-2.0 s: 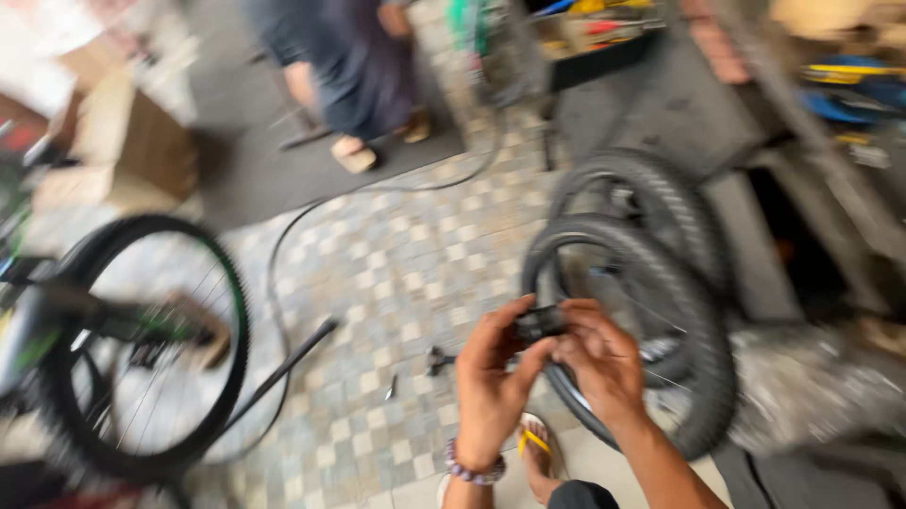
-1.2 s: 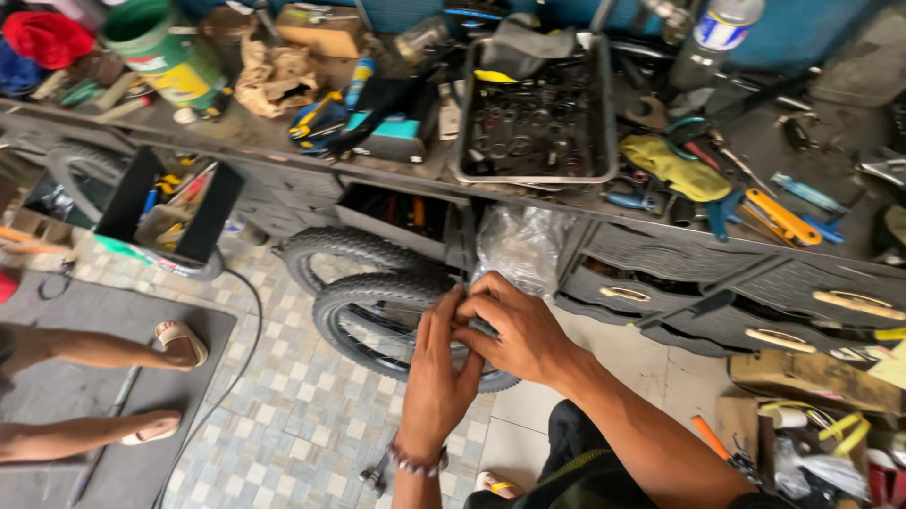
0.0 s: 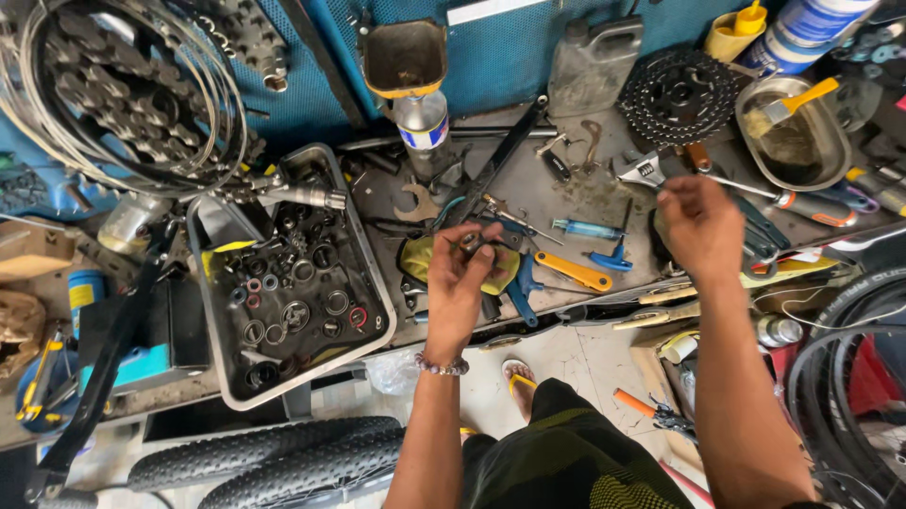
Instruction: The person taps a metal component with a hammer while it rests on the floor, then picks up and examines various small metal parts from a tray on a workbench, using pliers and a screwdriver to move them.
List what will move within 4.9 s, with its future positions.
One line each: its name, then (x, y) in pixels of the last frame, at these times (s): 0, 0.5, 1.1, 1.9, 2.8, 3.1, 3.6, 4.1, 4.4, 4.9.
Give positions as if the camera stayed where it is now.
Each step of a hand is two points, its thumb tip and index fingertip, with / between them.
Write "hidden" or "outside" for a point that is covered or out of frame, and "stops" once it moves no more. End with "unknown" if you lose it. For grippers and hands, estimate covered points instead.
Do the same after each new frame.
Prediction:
black cylindrical freehub body: (470, 245) (475, 254) (565, 251) (536, 252) (386, 290) (378, 287) (376, 297) (365, 331) (334, 357) (331, 348)
yellow-green cloth: (450, 262) (450, 262) (450, 262) (450, 262) (468, 154) (479, 142) (478, 152) (464, 189) stops
left hand: (487, 249)/(478, 228) (486, 261)/(487, 238) (577, 260)/(577, 240) (558, 253)/(547, 235) (395, 272)/(393, 266) (390, 272)/(388, 265) (388, 281)/(385, 275) (379, 317)/(373, 311) (347, 341)/(340, 334) (343, 334)/(340, 327)
right hand: (663, 194)/(671, 186) (626, 238)/(634, 229) (660, 218)/(666, 212) (601, 163)/(605, 152) (487, 139)/(488, 128) (490, 131)/(489, 122) (480, 146)/(486, 135) (401, 236)/(403, 233) (401, 234)/(403, 231) (381, 223)/(374, 216)

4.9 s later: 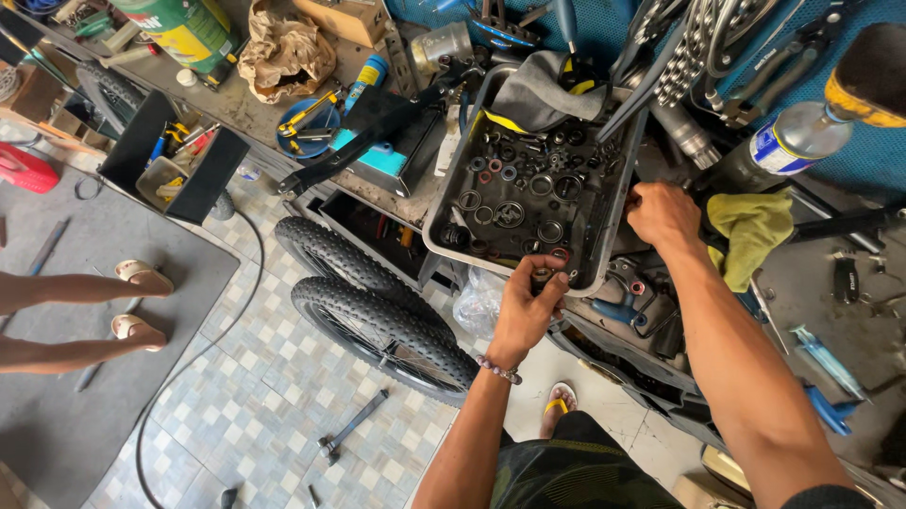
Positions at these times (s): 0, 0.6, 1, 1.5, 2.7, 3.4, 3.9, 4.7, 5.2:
black cylindrical freehub body: (542, 277) (530, 269) (530, 270) (527, 282) (515, 254) (486, 309) (516, 336) (539, 389) (538, 402)
long dark hex key: hidden hidden hidden (628, 290) (643, 279) (520, 335) hidden hidden hidden
left hand: (564, 276)/(560, 267) (554, 266)/(552, 258) (550, 267)/(547, 257) (522, 260)/(527, 254) (504, 231)/(511, 227) (492, 302)/(492, 288) (555, 344)/(546, 337) (590, 448)/(554, 404) (589, 456)/(549, 421)
right hand: (637, 208)/(634, 197) (623, 247)/(623, 233) (594, 320)/(582, 314) (628, 332)/(641, 323) (648, 315)/(637, 302) (543, 352)/(537, 366) (549, 361)/(539, 368) (565, 396)/(559, 393) (563, 400)/(569, 403)

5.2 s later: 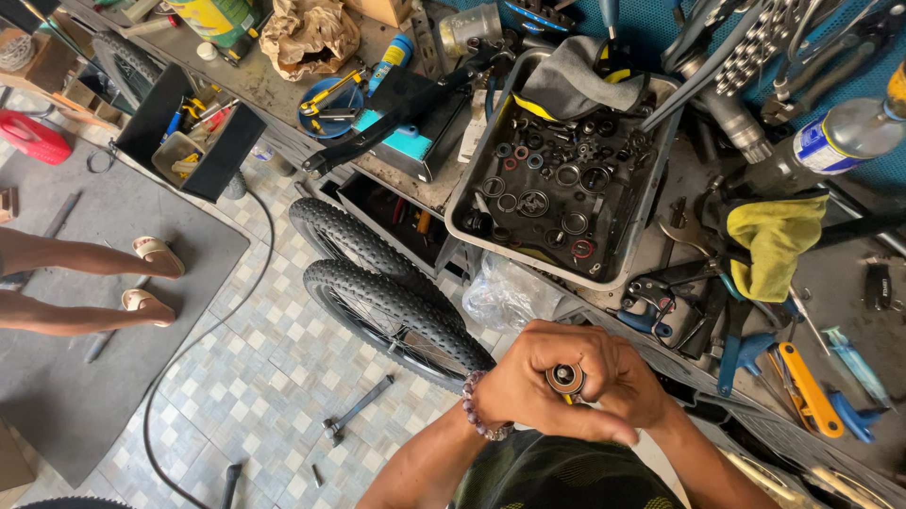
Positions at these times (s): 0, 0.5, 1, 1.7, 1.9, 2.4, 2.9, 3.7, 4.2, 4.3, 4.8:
black cylindrical freehub body: (565, 378) (567, 379) (571, 385) (575, 379) (575, 385) (581, 378) (579, 368) (578, 367) (573, 306) (561, 279) (553, 262)
long dark hex key: hidden hidden hidden hidden hidden hidden hidden hidden hidden (627, 303) (693, 261)
left hand: (618, 433)/(576, 397) (627, 404)/(576, 399) (620, 395)/(577, 394) (644, 405)/(593, 391) (641, 419)/(595, 396) (654, 394)/(604, 389) (650, 381)/(597, 385) (646, 378)/(600, 380) (587, 345)/(588, 283) (573, 315)/(583, 248) (568, 293)/(558, 244)
right hand: (581, 384)/(587, 387) (583, 402)/(592, 394) (572, 404)/(573, 393) (581, 394)/(580, 385) (580, 393)/(579, 380) (584, 383)/(581, 353) (604, 372)/(587, 353) (589, 361)/(579, 341) (605, 324)/(603, 329) (645, 285)/(634, 295) (691, 274)/(708, 267)

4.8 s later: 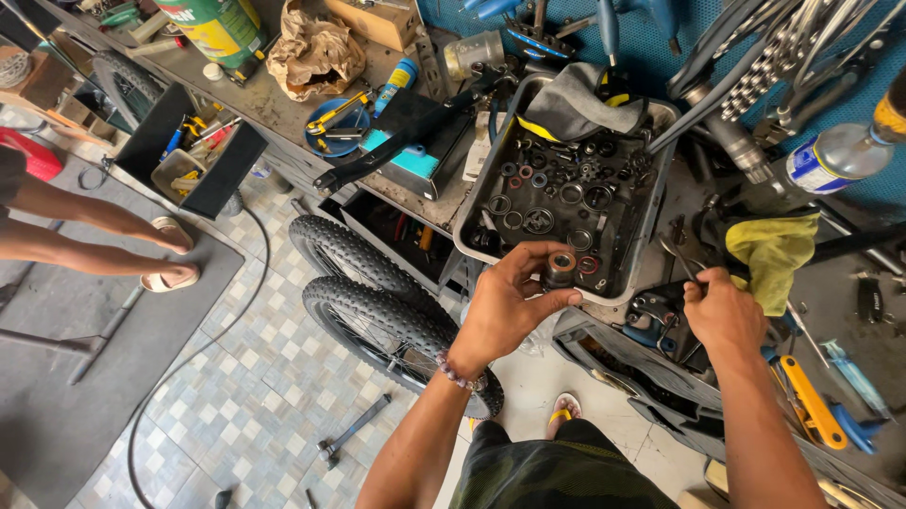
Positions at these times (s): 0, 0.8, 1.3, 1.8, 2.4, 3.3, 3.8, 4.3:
black cylindrical freehub body: (561, 269) (543, 298) (530, 295) (528, 292) (540, 278) (514, 280) (468, 307) (361, 394)
long dark hex key: (689, 273) (579, 286) (548, 283) hidden hidden (535, 278) hidden hidden
left hand: (576, 300)/(565, 252) (555, 309)/(544, 279) (534, 310)/(531, 277) (529, 302)/(527, 276) (544, 293)/(543, 259) (529, 297)/(517, 261) (480, 325)/(463, 291) (368, 415)/(335, 394)
right hand: (688, 286)/(704, 279) (600, 311)/(573, 294) (555, 325)/(528, 296) (549, 323)/(534, 299) (554, 306)/(544, 281) (558, 295)/(547, 270) (505, 318)/(491, 291) (348, 405)/(321, 392)

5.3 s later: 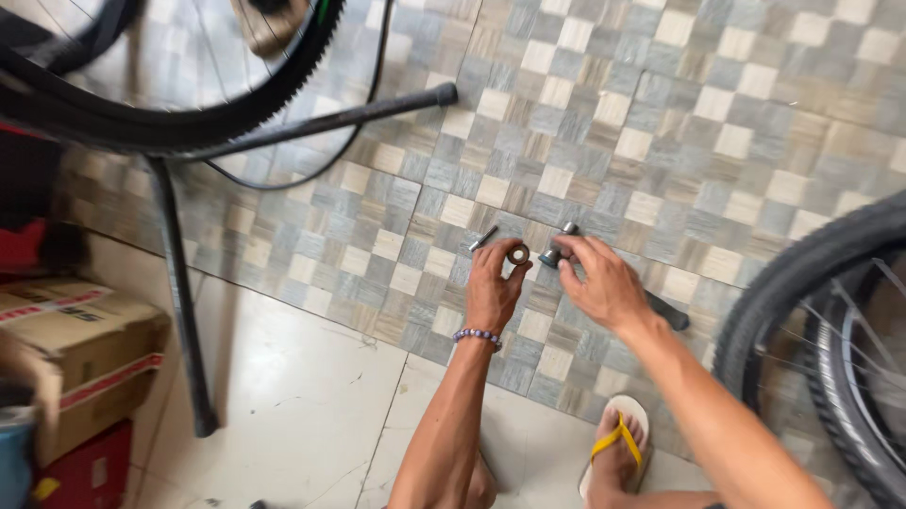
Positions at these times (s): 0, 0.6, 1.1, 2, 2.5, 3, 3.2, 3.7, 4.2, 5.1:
black cylindrical freehub body: (518, 254) (509, 235) (511, 232) (501, 228) (502, 227) hidden hidden hidden hidden hidden
black-handled hammer: (580, 269) (554, 241) (559, 239) (547, 205) (537, 207) (523, 216) (523, 220) (522, 206) (522, 222) (526, 215)
short steel punch: (483, 238) (483, 238) (419, 184) (407, 168) (408, 164) (411, 166) (408, 165) (402, 161) (405, 163) (411, 166)
left hand: (530, 264)/(518, 242) (509, 240)/(508, 222) (454, 236)/(456, 216) (502, 221)/(503, 214) stops
right hand: (563, 264)/(558, 240) (568, 257)/(573, 234) (571, 257)/(581, 243) (542, 218)/(555, 222) (535, 222)/(549, 223) (527, 232)/(536, 216) (528, 239)/(536, 226) (524, 224)/(535, 216) (529, 238)/(537, 225) (526, 232)/(537, 217)

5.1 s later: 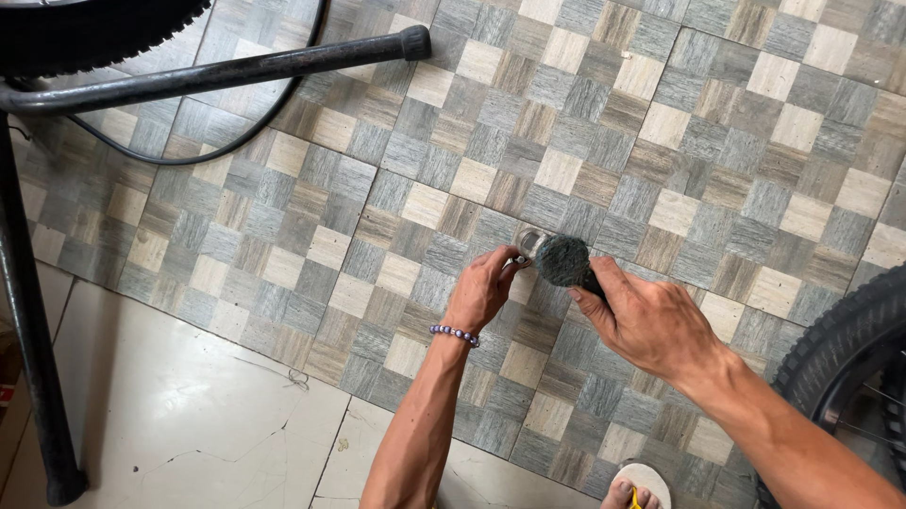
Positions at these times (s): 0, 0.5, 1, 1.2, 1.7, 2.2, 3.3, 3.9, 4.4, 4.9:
black cylindrical freehub body: hidden hidden (521, 265) (515, 265) (703, 278) (860, 496) outside outside outside outside
black-handled hammer: (578, 273) (571, 275) (612, 260) (611, 265) (641, 327) stops
short steel punch: (518, 260) (512, 257) (509, 272) (508, 278) (594, 262) (584, 451) outside outside outside outside
left hand: (518, 265)/(519, 255) (514, 268)/(514, 254) (506, 275)/(492, 257) (525, 274)/(515, 250) (690, 309)/(695, 239) (757, 497)/(788, 385) outside outside outside/(710, 448) outside/(747, 467)
right hand: (575, 298)/(587, 273) (572, 298)/(586, 287) (616, 277)/(627, 259) (614, 284)/(625, 258) (678, 353)/(735, 230) (775, 499)/outside outside/(819, 503) outside outside outside

